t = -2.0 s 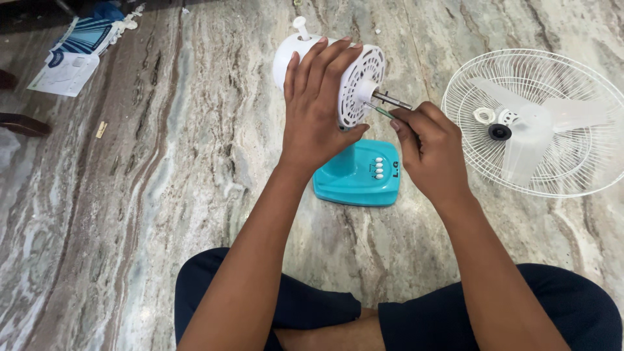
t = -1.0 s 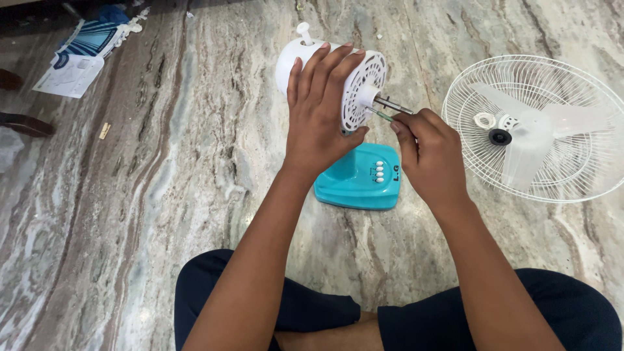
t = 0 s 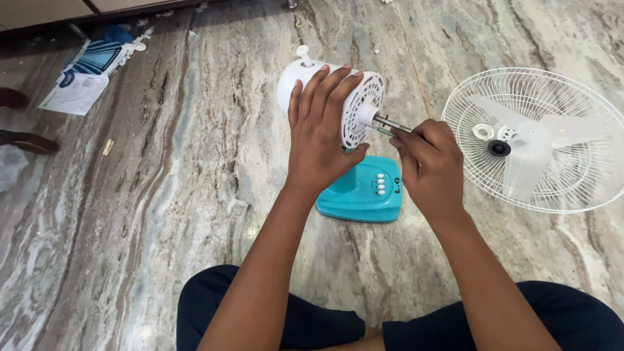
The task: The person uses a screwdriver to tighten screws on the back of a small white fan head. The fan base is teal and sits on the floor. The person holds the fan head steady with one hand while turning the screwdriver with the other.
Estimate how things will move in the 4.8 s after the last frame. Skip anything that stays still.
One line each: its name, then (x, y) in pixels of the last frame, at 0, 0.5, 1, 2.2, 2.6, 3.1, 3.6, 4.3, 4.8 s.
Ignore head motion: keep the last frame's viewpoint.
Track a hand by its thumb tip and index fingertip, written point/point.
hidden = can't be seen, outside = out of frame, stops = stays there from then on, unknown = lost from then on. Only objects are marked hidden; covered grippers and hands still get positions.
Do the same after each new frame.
left hand: (365, 146)/(356, 77) (365, 145)/(357, 76) (365, 146)/(357, 76) (365, 147)/(355, 78) (365, 145)/(355, 76) (365, 144)/(355, 77) (365, 144)/(355, 78) (371, 127)/(359, 77) (390, 76)/(375, 78)

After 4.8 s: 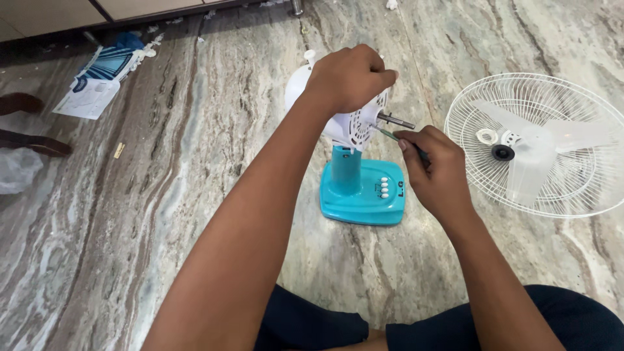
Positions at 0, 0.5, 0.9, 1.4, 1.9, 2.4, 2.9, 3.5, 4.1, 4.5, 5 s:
left hand: (393, 77)/(379, 79) (388, 74)/(377, 75) (388, 73)/(380, 71) (385, 77)/(377, 75) stops
right hand: (403, 143)/(398, 135) (392, 147)/(394, 134) (393, 147)/(391, 133) (395, 140)/(393, 135) (390, 147)/(390, 134) (394, 145)/(395, 133) (396, 145)/(396, 139) (394, 142)/(398, 139) (394, 141)/(397, 139) (391, 144)/(394, 138) (391, 146)/(396, 140)

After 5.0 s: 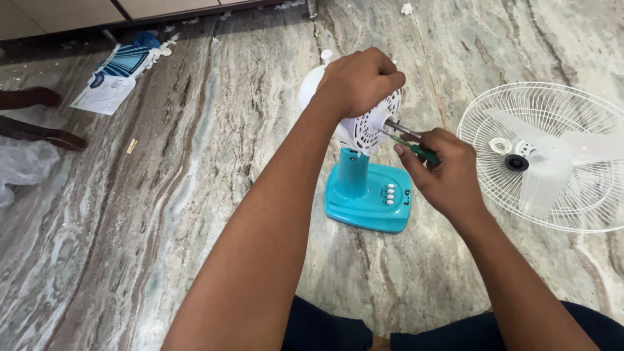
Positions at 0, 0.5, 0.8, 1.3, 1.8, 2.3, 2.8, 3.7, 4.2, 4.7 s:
left hand: (398, 82)/(391, 82) (397, 82)/(391, 83) (397, 82)/(392, 82) (397, 83)/(390, 86) (398, 82)/(392, 82) (398, 82)/(391, 83) (398, 81)/(391, 84) (398, 81)/(387, 89) (394, 64)/(388, 69) (382, 155)/(346, 105)

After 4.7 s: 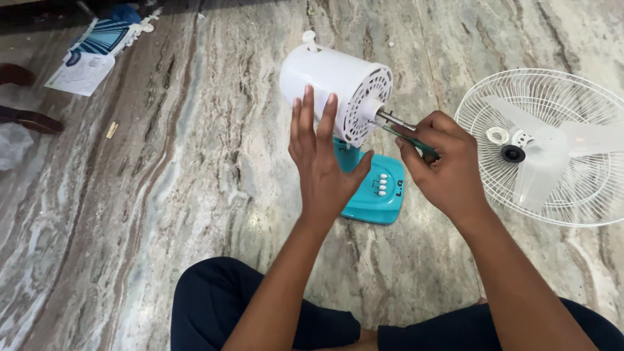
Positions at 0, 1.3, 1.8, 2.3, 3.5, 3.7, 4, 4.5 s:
left hand: (374, 152)/(335, 98) (368, 142)/(359, 77) stops

